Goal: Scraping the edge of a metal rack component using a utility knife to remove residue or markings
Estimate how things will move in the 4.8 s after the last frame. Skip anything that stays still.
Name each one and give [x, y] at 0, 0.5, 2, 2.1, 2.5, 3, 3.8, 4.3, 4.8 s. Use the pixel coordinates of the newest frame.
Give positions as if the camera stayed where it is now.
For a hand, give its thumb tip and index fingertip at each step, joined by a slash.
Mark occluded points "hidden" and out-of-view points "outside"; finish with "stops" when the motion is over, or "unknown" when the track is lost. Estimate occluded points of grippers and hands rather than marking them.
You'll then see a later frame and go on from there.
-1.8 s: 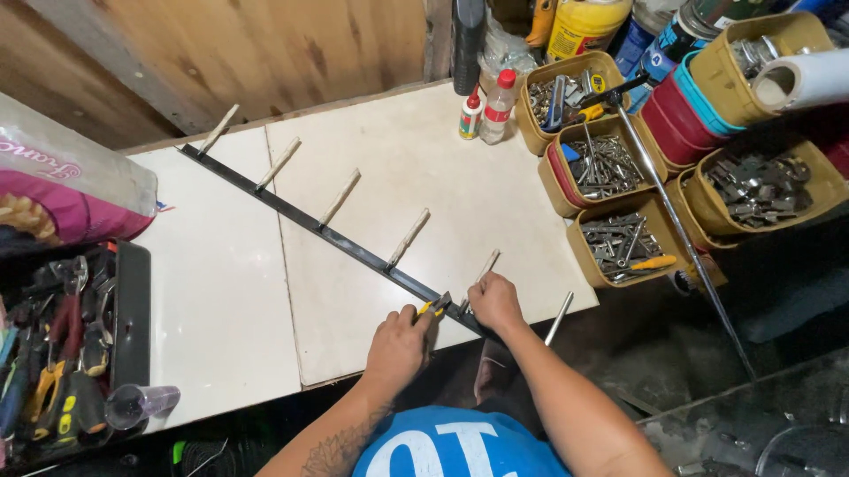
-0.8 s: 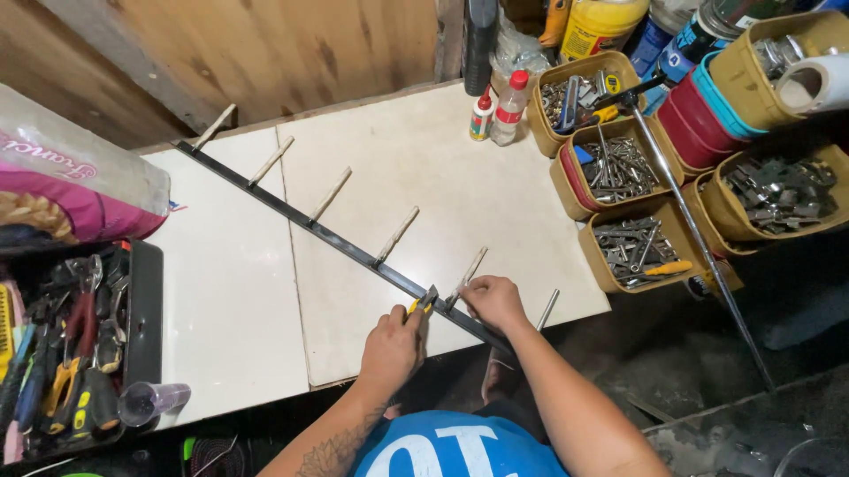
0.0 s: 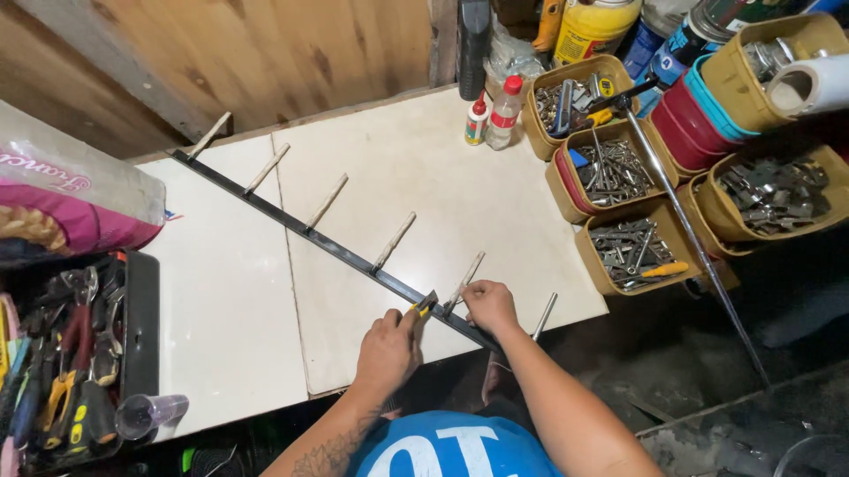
yellow utility knife: [421, 309] [419, 305] [458, 287] [458, 287] [460, 287] [457, 293] [447, 303] [444, 300] [441, 295]
left hand: [412, 336]/[415, 313] [407, 337]/[415, 314] [447, 311]/[450, 286] [447, 312]/[449, 286] [445, 309]/[451, 285] [441, 318]/[448, 292] [435, 328]/[447, 307] [432, 320]/[444, 306] [427, 317]/[439, 299]

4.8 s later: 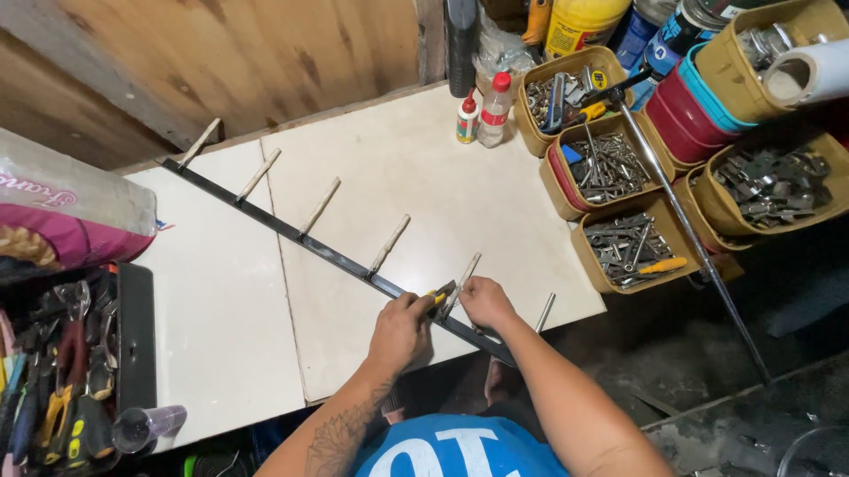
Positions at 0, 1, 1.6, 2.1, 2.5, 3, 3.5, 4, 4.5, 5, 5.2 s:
yellow utility knife: [436, 298] [428, 298] [420, 307] [422, 314] [430, 315] [460, 313] [465, 314] [462, 315] [460, 315] [457, 322] [455, 322]
black metal rack with pegs: [337, 258] [333, 261] [330, 265] [334, 271] [339, 271] [345, 276] stops
left hand: [423, 321]/[434, 302] [423, 316]/[422, 296] [417, 323]/[416, 303] [420, 329]/[420, 309] [427, 331]/[427, 312] [450, 344]/[457, 316] [454, 347]/[460, 314] [451, 344]/[461, 312] [447, 353]/[454, 314] [439, 357]/[453, 328] [437, 355]/[454, 328]
right hand: [460, 295]/[462, 295] [451, 296]/[464, 293] [456, 299]/[458, 301] [472, 300]/[472, 299] [475, 299]/[476, 298] [473, 307]/[472, 304] stops

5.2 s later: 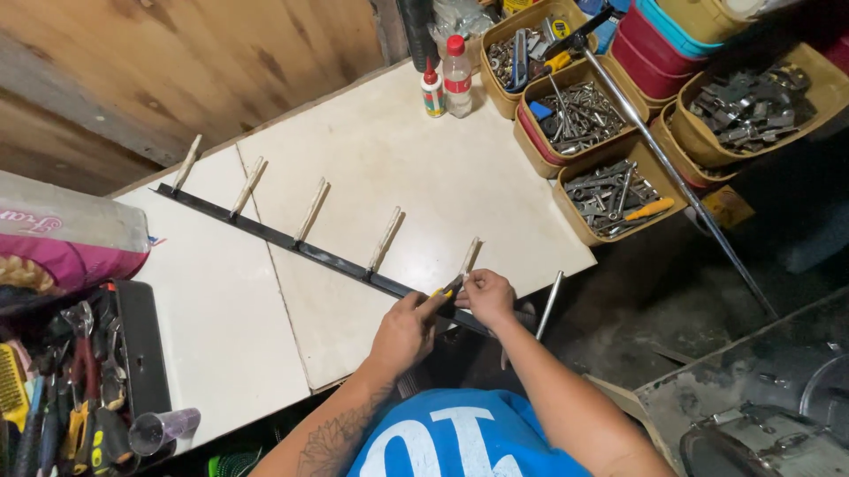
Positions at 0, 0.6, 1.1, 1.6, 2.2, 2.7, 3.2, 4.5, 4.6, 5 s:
yellow utility knife: [444, 293] [442, 296] [443, 294] [443, 293] [416, 297] [406, 304] [409, 306] [436, 290] stops
left hand: [431, 327]/[444, 299] [439, 315]/[445, 292] [434, 320]/[439, 298] [428, 319]/[440, 297] [416, 311]/[414, 289] [407, 316]/[406, 294] [410, 319]/[408, 297] [429, 304]/[428, 288] stops

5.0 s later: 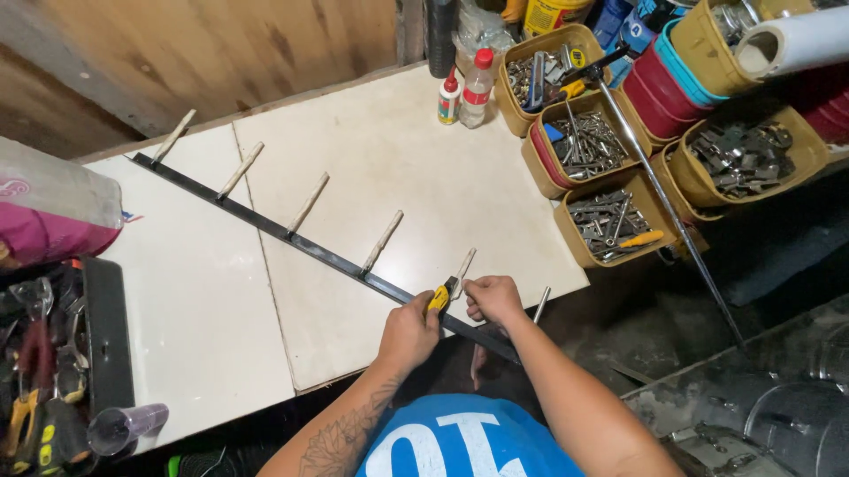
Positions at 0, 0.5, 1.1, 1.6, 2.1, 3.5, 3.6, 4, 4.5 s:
yellow utility knife: [439, 298] [436, 302] [437, 304] [428, 308] [429, 306] [424, 308] [423, 308] [429, 308] [441, 297]
right hand: [463, 287]/[464, 294] [467, 291]/[467, 294] [462, 298]/[464, 295] [470, 288]/[469, 288] [459, 282]/[460, 283] [473, 266]/[461, 281] [469, 276]/[467, 286] [456, 290]/[457, 292] [462, 292]/[460, 291]

